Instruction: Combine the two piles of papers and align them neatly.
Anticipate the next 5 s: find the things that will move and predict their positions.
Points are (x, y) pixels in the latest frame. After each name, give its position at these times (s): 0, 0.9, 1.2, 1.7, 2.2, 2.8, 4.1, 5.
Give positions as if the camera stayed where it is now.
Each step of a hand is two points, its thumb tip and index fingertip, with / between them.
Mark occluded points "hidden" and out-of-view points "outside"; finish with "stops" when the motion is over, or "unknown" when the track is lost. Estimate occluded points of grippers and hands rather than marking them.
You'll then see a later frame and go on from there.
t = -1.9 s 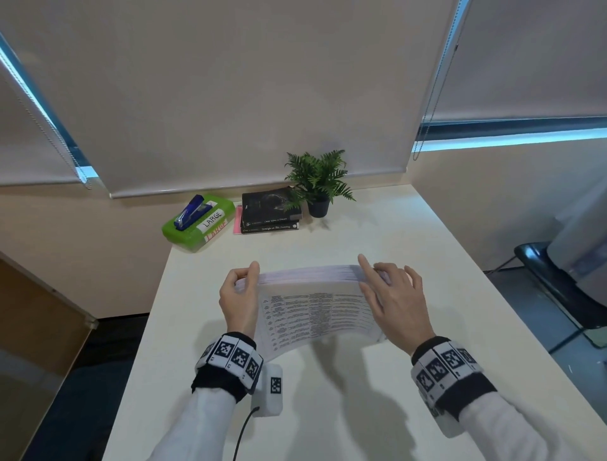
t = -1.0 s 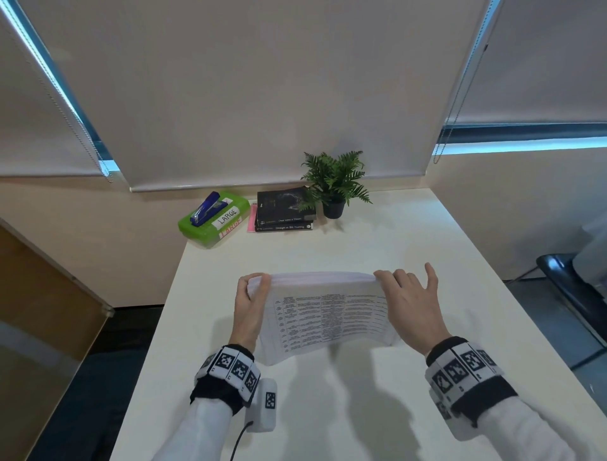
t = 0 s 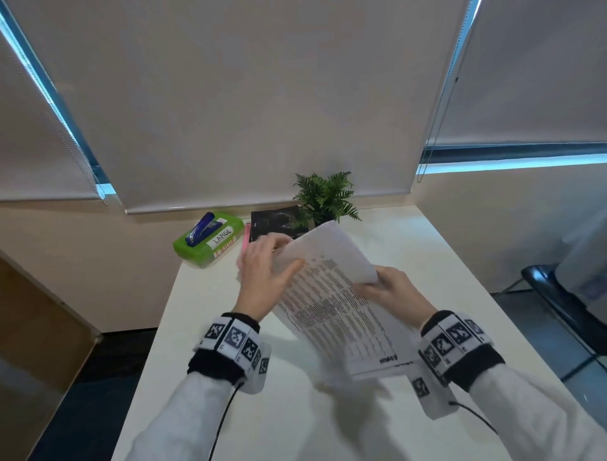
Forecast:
left hand: (303, 261)/(289, 242) (297, 321)/(295, 307) (291, 331)/(291, 311) (302, 299)/(296, 287) (301, 303)/(291, 289) (299, 297)/(281, 283) (299, 294)/(280, 278) (289, 275)/(272, 273)
right hand: (355, 288)/(350, 284) (364, 320)/(352, 319) (353, 336)/(342, 328) (342, 299)/(339, 296) (348, 301)/(358, 281) (357, 282)/(386, 243) (341, 278)/(340, 250) (347, 295)/(350, 282)

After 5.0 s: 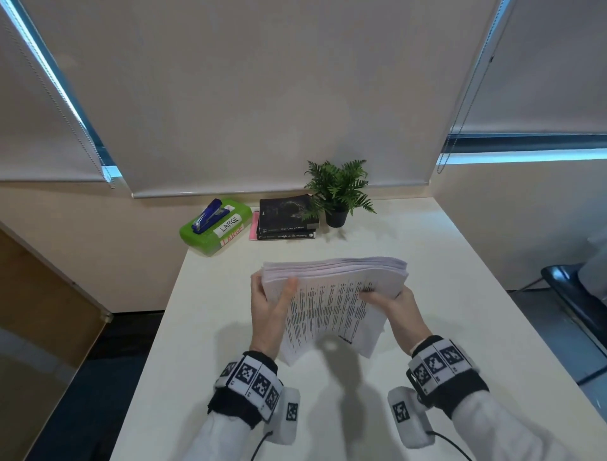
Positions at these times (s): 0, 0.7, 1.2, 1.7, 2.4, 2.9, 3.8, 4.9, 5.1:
left hand: (298, 275)/(280, 271) (280, 247)/(284, 245) (300, 261)/(281, 242) (294, 282)/(277, 268) (299, 279)/(281, 262) (300, 276)/(284, 261) (284, 302)/(277, 283) (288, 304)/(277, 289) (290, 306)/(278, 291)
right hand: (359, 296)/(363, 281) (360, 292)/(361, 278) (359, 290)/(360, 276) (362, 286)/(390, 249) (366, 276)/(365, 256) (366, 272)/(368, 259) (365, 297)/(364, 281) (368, 288)/(363, 257) (367, 285)/(363, 261)

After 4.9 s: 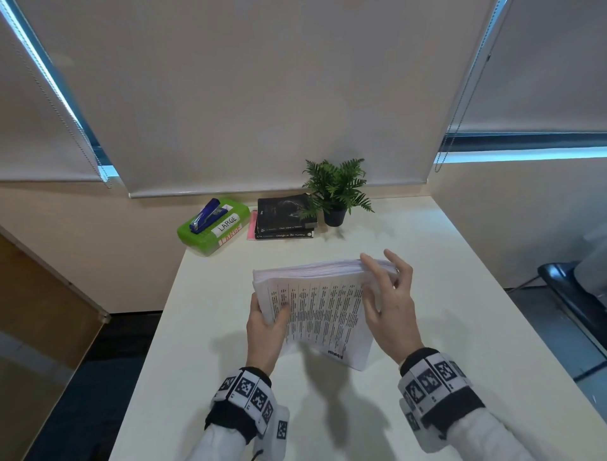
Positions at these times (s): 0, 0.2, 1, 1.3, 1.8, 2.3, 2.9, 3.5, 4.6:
left hand: (287, 304)/(275, 288) (289, 305)/(277, 290) (317, 285)/(312, 278) (284, 295)/(244, 264) (280, 320)/(277, 309) (282, 319)/(273, 309) (261, 288)/(265, 296) (267, 292)/(265, 303) (290, 313)/(289, 300)
right hand: (367, 287)/(362, 256) (366, 284)/(362, 260) (347, 283)/(338, 267) (383, 296)/(378, 285) (376, 322)/(375, 306) (380, 320)/(380, 300) (390, 316)/(381, 281) (387, 316)/(390, 291) (338, 315)/(332, 295)

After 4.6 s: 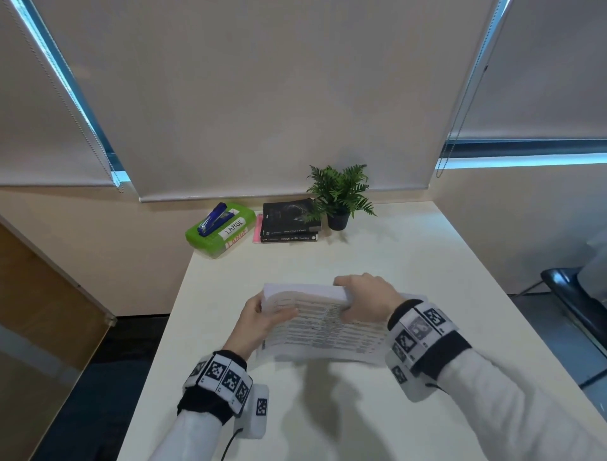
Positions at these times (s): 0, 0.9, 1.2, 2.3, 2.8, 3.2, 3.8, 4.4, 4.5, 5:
left hand: (296, 310)/(294, 298) (308, 318)/(299, 303) (323, 304)/(309, 287) (313, 296)/(314, 264) (309, 290)/(316, 275) (308, 283)/(312, 280) (295, 299)/(294, 287) (302, 304)/(298, 290) (307, 308)/(302, 304) (313, 304)/(295, 290)
right hand: (342, 312)/(336, 294) (360, 333)/(360, 330) (364, 312)/(362, 313) (382, 286)/(374, 263) (374, 285)/(366, 257) (375, 283)/(362, 268) (376, 273)/(384, 250) (367, 294)/(362, 291) (358, 301)/(358, 289) (358, 311)/(364, 286)

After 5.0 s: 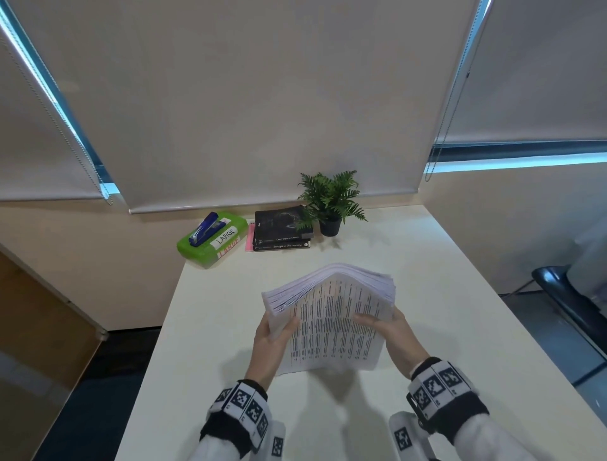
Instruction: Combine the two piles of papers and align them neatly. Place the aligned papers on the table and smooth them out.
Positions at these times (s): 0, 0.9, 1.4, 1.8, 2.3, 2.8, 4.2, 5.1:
left hand: (304, 312)/(287, 299) (296, 332)/(287, 314) (313, 350)/(303, 343) (300, 366)/(297, 354) (308, 357)/(292, 338) (346, 330)/(337, 311) (346, 325)/(295, 293) (363, 377)/(321, 332)
right hand: (350, 318)/(355, 293) (357, 335)/(353, 318) (374, 353)/(377, 342) (389, 347)/(386, 341) (385, 343)/(394, 328) (343, 336)/(339, 309) (348, 325)/(370, 290) (369, 370)/(373, 337)

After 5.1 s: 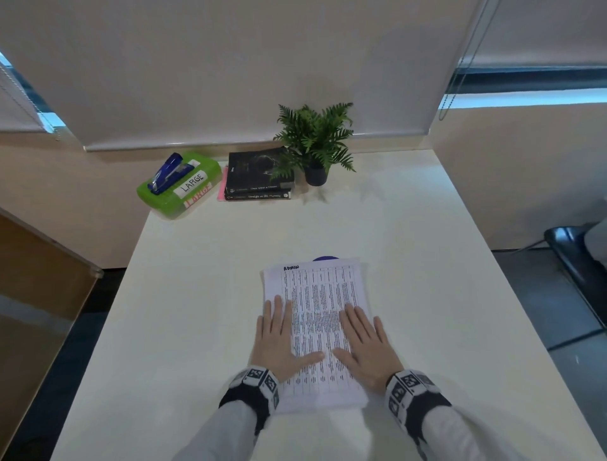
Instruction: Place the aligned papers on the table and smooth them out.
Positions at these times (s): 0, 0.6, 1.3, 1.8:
left hand: (325, 353)/(287, 300) (310, 390)/(296, 352) (286, 417)/(292, 352) (269, 419)/(292, 355)
right hand: (333, 346)/(343, 309) (308, 361)/(322, 329) (371, 414)/(365, 377) (363, 429)/(375, 382)

